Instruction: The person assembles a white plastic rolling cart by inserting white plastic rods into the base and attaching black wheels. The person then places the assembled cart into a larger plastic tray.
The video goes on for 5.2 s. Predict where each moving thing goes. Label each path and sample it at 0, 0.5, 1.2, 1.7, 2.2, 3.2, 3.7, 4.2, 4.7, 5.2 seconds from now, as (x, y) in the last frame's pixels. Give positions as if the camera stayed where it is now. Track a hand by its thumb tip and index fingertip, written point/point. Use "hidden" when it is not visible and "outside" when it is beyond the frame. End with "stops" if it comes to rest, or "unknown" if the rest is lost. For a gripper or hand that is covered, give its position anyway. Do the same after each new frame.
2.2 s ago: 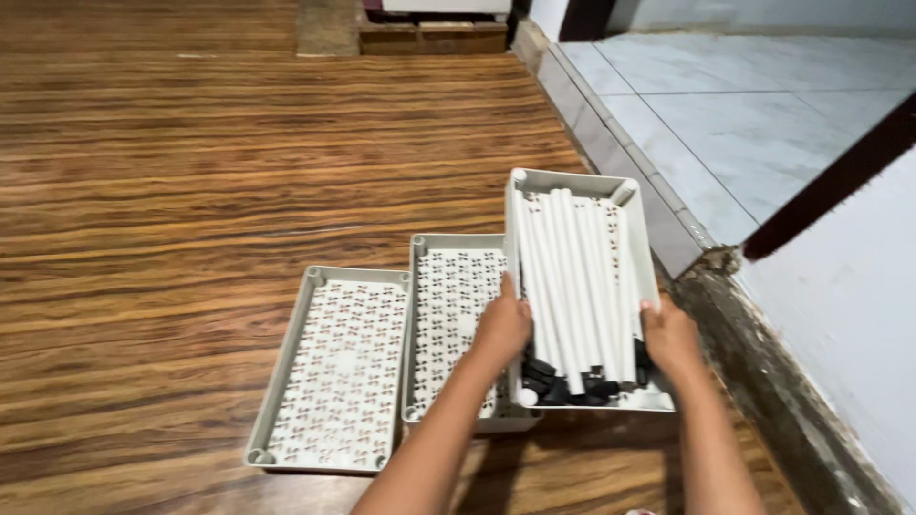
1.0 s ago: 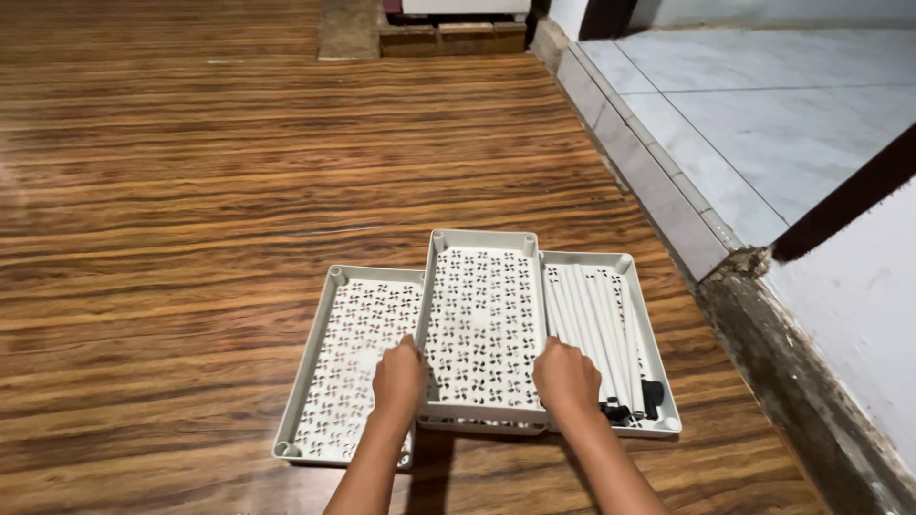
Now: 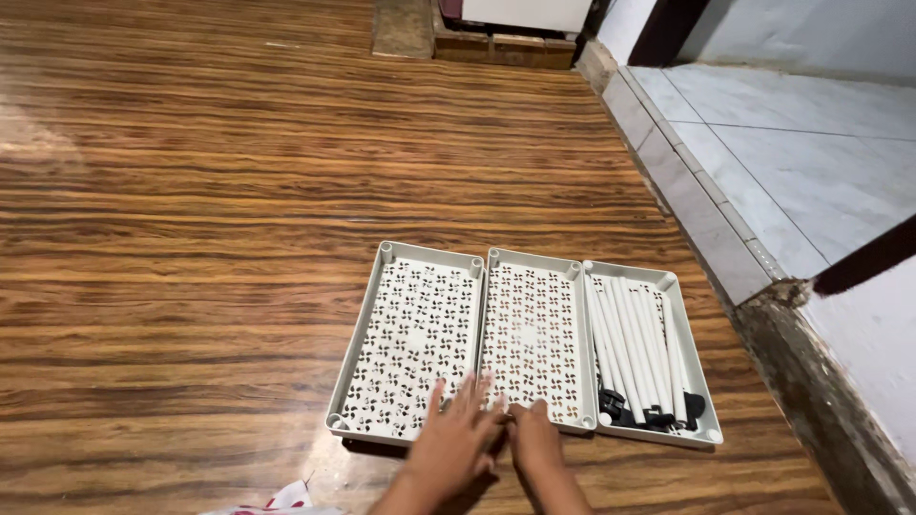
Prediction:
white perforated plastic tray: (415, 340) (353, 287) (292, 258) stops
white perforated plastic tray: (427, 298) (426, 276) (354, 286) stops
white perforated plastic tray: (532, 339) (526, 324) (517, 329) (502, 349) (483, 378) (419, 384) (415, 393) (426, 404) (432, 407) (436, 406)
white plastic rod: hidden hidden hidden hidden (664, 356) (551, 424) (542, 432) (552, 417) stops
left hand: (472, 437)/(483, 384) (394, 364)/(412, 335) (523, 395)/(525, 358) (483, 425)/(469, 434) (484, 441)/(485, 411) (477, 451)/(482, 448) (526, 459)/(511, 413) (555, 437)/(551, 423) (577, 426)/(569, 396) (560, 425)/(558, 406)
right hand: (515, 420)/(516, 412) (501, 410)/(502, 404) (509, 407)/(508, 402) (659, 415)/(682, 405) (731, 356)/(723, 355) (570, 387)/(570, 393) (555, 407)/(556, 402) (562, 415)/(557, 394) (567, 416)/(549, 396) (567, 412)/(556, 386)

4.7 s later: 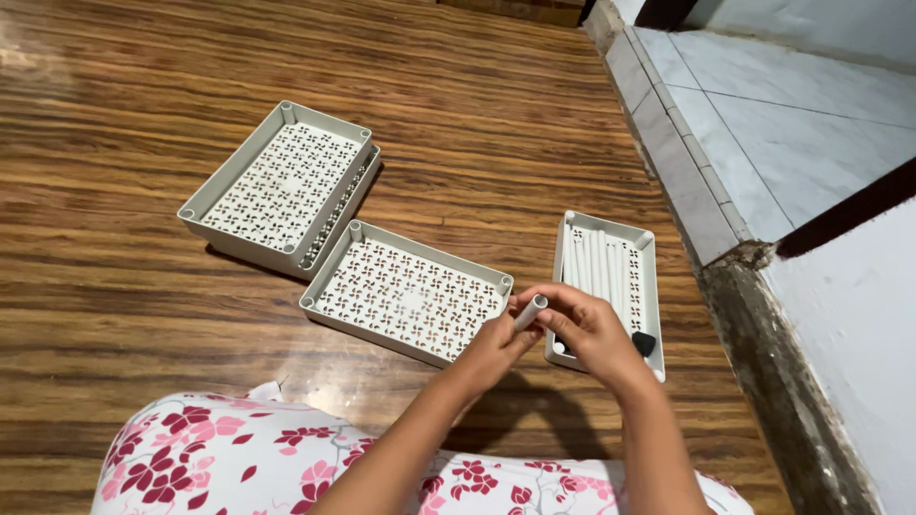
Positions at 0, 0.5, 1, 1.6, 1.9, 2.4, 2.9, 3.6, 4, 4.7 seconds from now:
white perforated plastic tray: (409, 298) (410, 293) (416, 296) (428, 284) (434, 278) (435, 276) (478, 259) (512, 279) (450, 285) (416, 286)
white plastic rod: (525, 316) (521, 311) (527, 319) (522, 306) (519, 300) (515, 289) (502, 286) (471, 295) (526, 324) (536, 314)
left hand: (544, 330)/(539, 307) (528, 328)/(528, 312) (538, 330)/(539, 327) (523, 326)/(522, 331) (521, 332)/(514, 324) (519, 327)/(507, 326) (515, 316)/(511, 308) (460, 330)/(469, 303) (445, 355)/(450, 348) (456, 346)/(457, 346)
right hand: (533, 314)/(519, 297) (533, 308)/(525, 286) (538, 287)/(516, 292) (512, 257)/(509, 302) (510, 265)/(516, 311) (497, 279)/(515, 302) (483, 270)/(495, 295) (446, 262)/(460, 292) (513, 297)/(536, 323) (515, 289)/(515, 319)

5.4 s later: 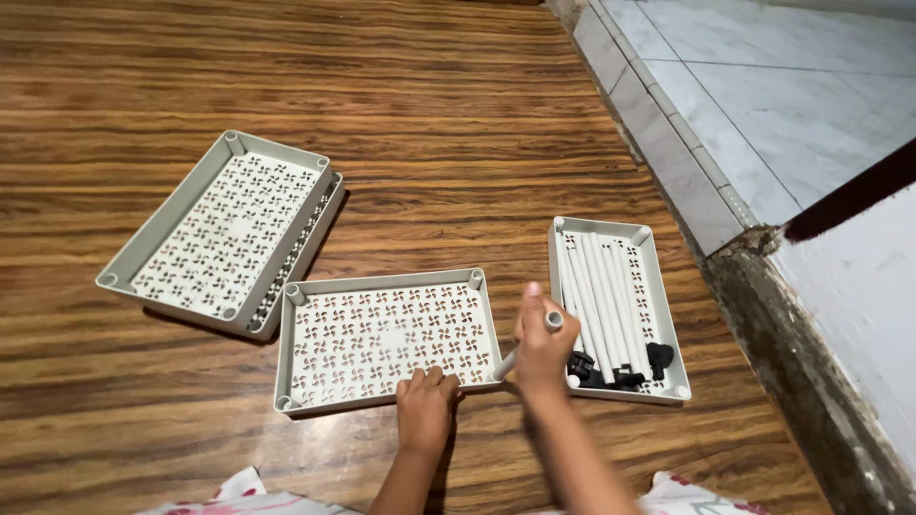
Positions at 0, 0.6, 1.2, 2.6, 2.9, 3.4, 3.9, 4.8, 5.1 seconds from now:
white perforated plastic tray: (389, 340) (393, 338) (393, 337) (397, 334) (401, 330) (397, 330) (399, 324) (403, 317) (403, 314)
white plastic rod: (524, 348) (518, 365) (523, 353) (521, 361) (531, 360) (525, 357) (542, 345) (509, 352) (492, 357)
right hand: (524, 288)/(520, 334) (514, 324)/(554, 348) (505, 321)/(523, 351) (520, 300)/(535, 345) (511, 327)/(534, 370) (514, 317)/(527, 347) (536, 296)/(529, 346) (501, 364)/(509, 350) (601, 359)/(617, 353)

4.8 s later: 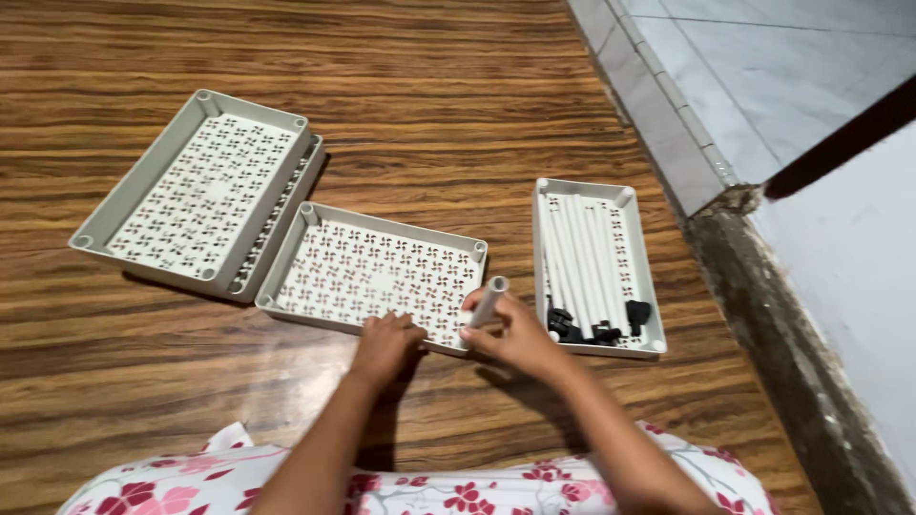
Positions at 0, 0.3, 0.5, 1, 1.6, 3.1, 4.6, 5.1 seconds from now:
white perforated plastic tray: (378, 279) (377, 275) (379, 277) (424, 266) (434, 286) (416, 281) (419, 280) (413, 276)
white plastic rod: (482, 310) (465, 316) (465, 316) (377, 321) (256, 279) stops
left hand: (424, 351)/(422, 344) (429, 351)/(425, 338) (482, 351)/(458, 333) (394, 346)/(403, 337) (391, 378)/(398, 366) (404, 379)/(406, 374) stops
right hand: (472, 321)/(481, 309) (574, 316)/(590, 310) (577, 323)/(598, 314) (581, 318)/(597, 311) (584, 322)/(608, 305) (395, 307)/(411, 343) (391, 335)/(436, 360) (409, 294)/(411, 342)

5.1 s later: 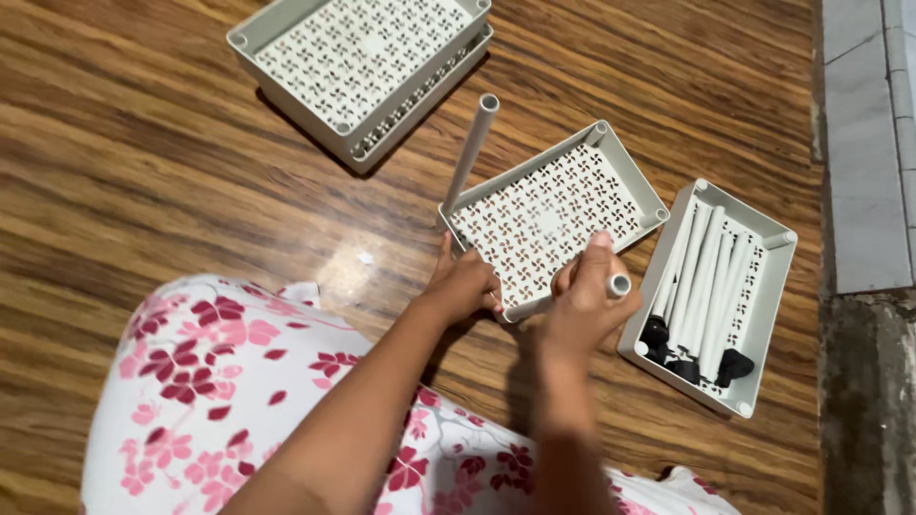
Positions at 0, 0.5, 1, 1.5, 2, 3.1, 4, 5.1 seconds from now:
white perforated plastic tray: (551, 220) (548, 219) (545, 207) (555, 196) (552, 202) (550, 214) (568, 209) (536, 224)
white plastic rod: (565, 299) (564, 299) (558, 291) (575, 290) (556, 285) (562, 294) (534, 248) (538, 46)
left hand: (497, 313)/(496, 306) (498, 315)/(494, 308) (494, 303)/(492, 297) (498, 293)/(494, 291) (498, 298)/(497, 291) (493, 304)/(491, 299) (493, 278)/(497, 253) (507, 295)/(512, 254)
right hand: (594, 237)/(569, 283) (585, 259)/(578, 306) (543, 246)/(561, 292) (603, 240)/(560, 282) (543, 247)/(562, 304) (581, 250)/(547, 293) (549, 207)/(518, 237) (638, 298)/(637, 290)

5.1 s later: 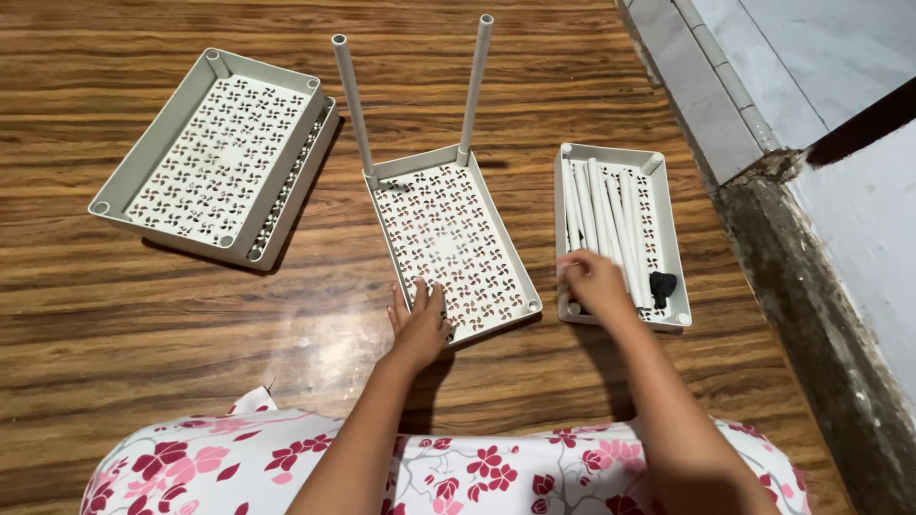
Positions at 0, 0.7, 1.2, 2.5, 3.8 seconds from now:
white perforated plastic tray: (447, 246) (448, 246) (440, 247) (440, 239) (475, 274)
white plastic rod: hidden (664, 212) (474, 304) (423, 290) (418, 285)
left hand: (451, 322)/(439, 282) (440, 334)/(431, 282) (428, 360)/(421, 277) (455, 306)/(455, 301) (429, 285)/(424, 270)
right hand: (563, 269)/(560, 262) (706, 211)/(711, 212) (515, 273)/(518, 263) (386, 269)/(423, 300) (382, 249)/(396, 298)

